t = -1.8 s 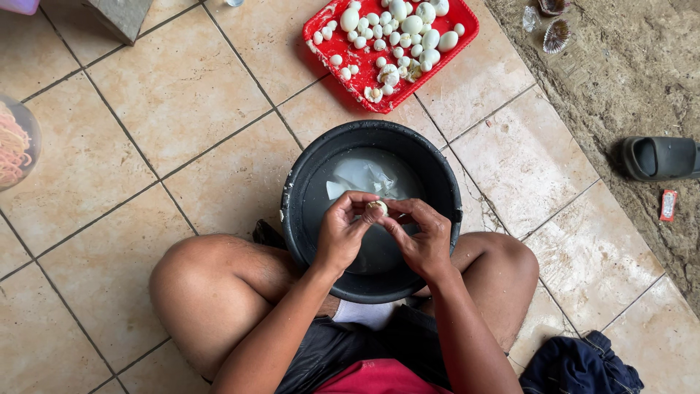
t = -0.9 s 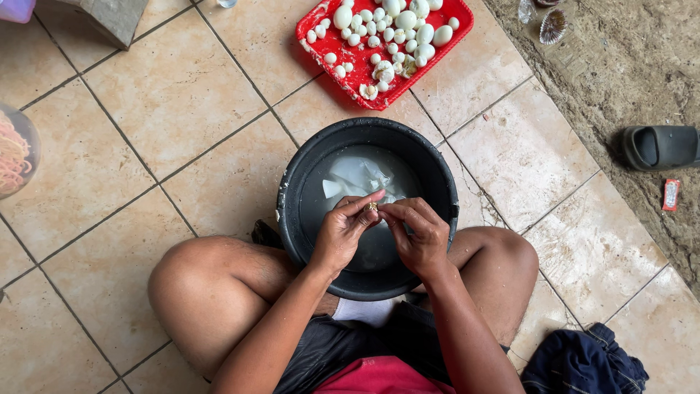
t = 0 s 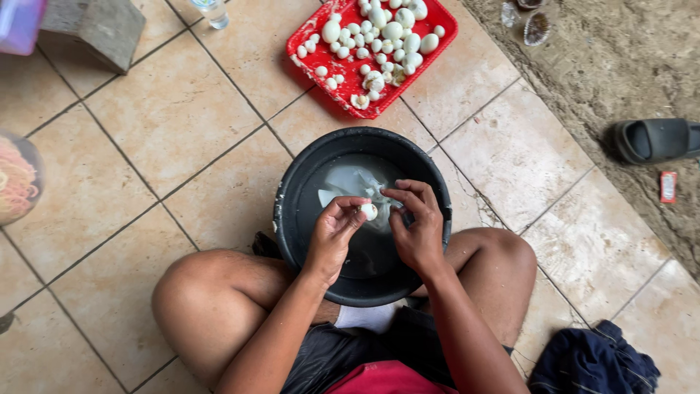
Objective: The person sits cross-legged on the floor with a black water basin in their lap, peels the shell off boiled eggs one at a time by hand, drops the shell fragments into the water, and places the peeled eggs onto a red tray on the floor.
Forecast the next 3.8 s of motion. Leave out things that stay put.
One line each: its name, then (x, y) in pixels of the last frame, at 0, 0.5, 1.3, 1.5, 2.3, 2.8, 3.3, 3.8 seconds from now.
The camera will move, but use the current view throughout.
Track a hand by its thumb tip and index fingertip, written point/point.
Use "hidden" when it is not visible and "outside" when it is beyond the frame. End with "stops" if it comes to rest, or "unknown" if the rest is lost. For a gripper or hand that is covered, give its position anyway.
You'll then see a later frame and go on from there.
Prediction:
right hand: (394, 207)/(387, 193) (381, 214)/(385, 209) (383, 206)/(380, 207) (382, 210)/(384, 206) (370, 214)/(374, 203) (385, 212)/(387, 211) (388, 207)/(389, 199) (381, 215)/(385, 212)

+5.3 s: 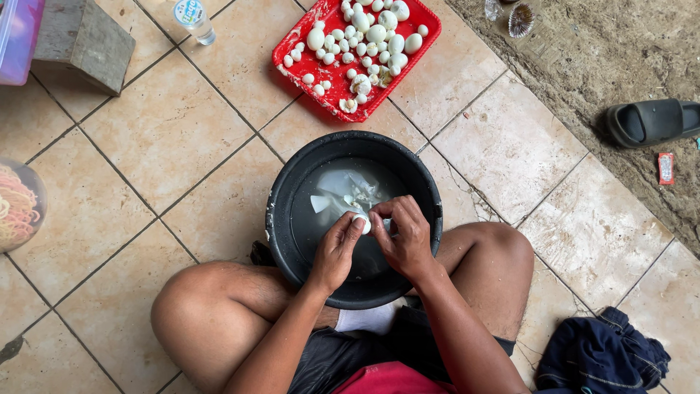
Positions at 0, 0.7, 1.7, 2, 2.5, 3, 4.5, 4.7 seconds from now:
small boiled quail egg: hidden hidden hidden hidden hidden hidden (356, 248) (344, 276)
left hand: (359, 219)/(369, 228) (369, 229)/(374, 224) (357, 230)/(356, 206) (348, 206)/(356, 204) (311, 90)/(336, 90) (346, 238)/(344, 233) (340, 250)/(342, 249) (342, 247)/(345, 246)
right hand: (370, 214)/(374, 211) (383, 203)/(386, 198) (371, 261)/(369, 243) (369, 259)/(369, 240) (366, 257)/(363, 240) (368, 262)/(368, 253) (347, 255)/(347, 247) (344, 279)/(342, 274)

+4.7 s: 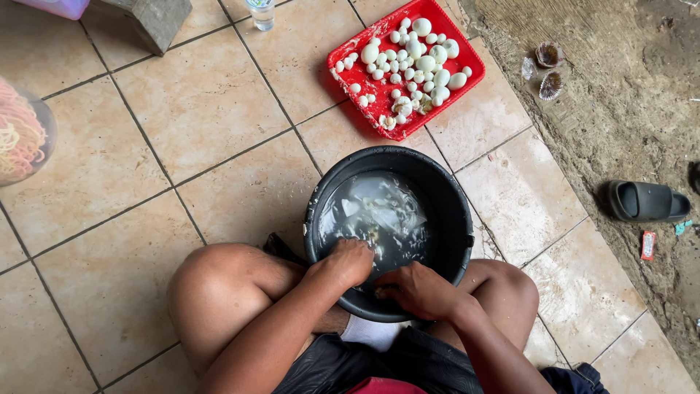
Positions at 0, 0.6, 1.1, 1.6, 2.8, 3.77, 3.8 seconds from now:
small boiled quail egg: (381, 292) (398, 263) (417, 234) (414, 233) (413, 237) (418, 244) (420, 244)
left hand: (364, 262)/(366, 261) (390, 238)/(391, 239) (420, 242)/(415, 238) (414, 238)/(411, 232) (417, 245)/(410, 234) (419, 247)/(421, 238) (419, 247)/(423, 239)
right hand: (381, 295)/(378, 289) (398, 275)/(395, 257) (414, 246)/(422, 224) (409, 244)/(418, 224) (422, 243)/(425, 240) (432, 244)/(435, 244) (433, 245)/(436, 245)

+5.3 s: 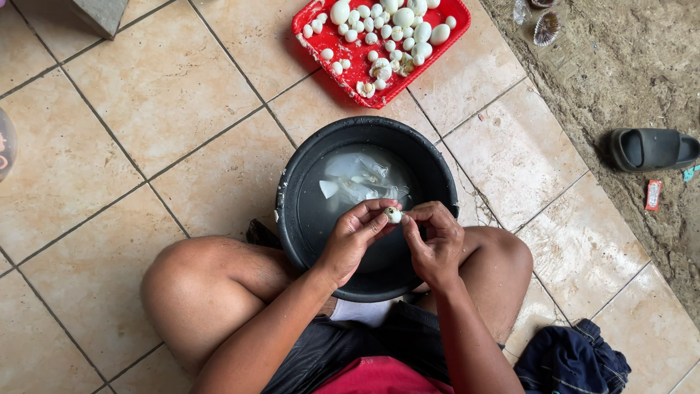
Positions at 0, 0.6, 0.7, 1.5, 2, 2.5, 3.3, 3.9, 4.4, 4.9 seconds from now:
small boiled quail egg: (393, 216) (391, 215) (384, 209) (387, 212) (383, 210) (384, 215) (380, 213) (377, 213) (385, 215) (394, 219)
left hand: (385, 216)/(396, 203) (388, 217)/(395, 203) (382, 213)/(390, 199) (380, 209)/(395, 200) (381, 212)/(389, 201) (379, 214)/(395, 205) (381, 220)/(388, 202) (374, 224)/(382, 194) (386, 218)/(393, 207) (388, 217)/(394, 210)
right hand: (404, 218)/(407, 219) (412, 207)/(414, 205) (415, 205)/(415, 201) (399, 209)/(398, 209) (396, 216)/(394, 217) (406, 209)/(403, 210) (439, 204)/(438, 205) (389, 214)/(389, 210) (401, 211)/(398, 211) (406, 213)/(405, 212)

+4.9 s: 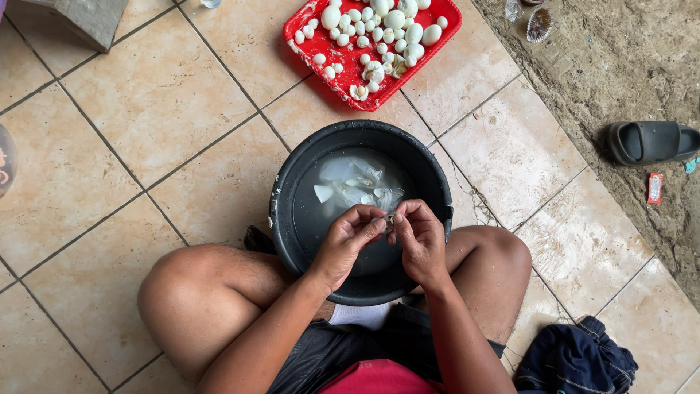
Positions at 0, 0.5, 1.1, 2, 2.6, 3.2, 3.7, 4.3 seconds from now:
small boiled quail egg: (386, 222) (365, 217) (366, 216) (346, 199) hidden hidden hidden hidden
left hand: (380, 221)/(386, 213) (365, 218)/(367, 209) (371, 211)/(383, 208) (358, 195)/(369, 194) (344, 248)/(333, 246) (362, 92)/(373, 93) (345, 248)/(350, 236) (343, 249)/(343, 244)
right hand: (399, 216)/(397, 215) (372, 224)/(374, 214) (404, 205)/(405, 199) (368, 228)/(368, 208) (357, 261)/(357, 247) (360, 263)/(361, 246) (357, 263)/(360, 244) (350, 278)/(350, 270)

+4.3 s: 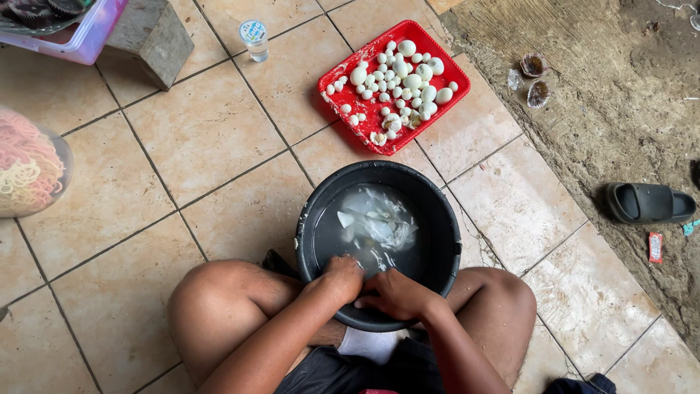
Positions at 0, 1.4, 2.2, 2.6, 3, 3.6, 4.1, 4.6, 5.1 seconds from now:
small boiled quail egg: hidden (400, 254) (385, 253) (391, 256) (394, 256) (402, 262) (396, 255) (382, 250) (394, 255)
left hand: (354, 282)/(354, 277) (401, 251)/(404, 259) (393, 260)/(389, 244) (396, 264)/(396, 251) (393, 259)/(400, 250) (399, 261)/(408, 253) (396, 259)/(403, 242) (371, 244)/(389, 238) (393, 257)/(398, 246)
right hand: (363, 304)/(363, 298) (398, 260)/(403, 239) (395, 262)/(395, 247) (400, 263)/(401, 256) (398, 262)/(404, 254) (413, 259)/(415, 258) (412, 256)/(410, 255) (418, 250)/(419, 250) (405, 259)/(407, 249)

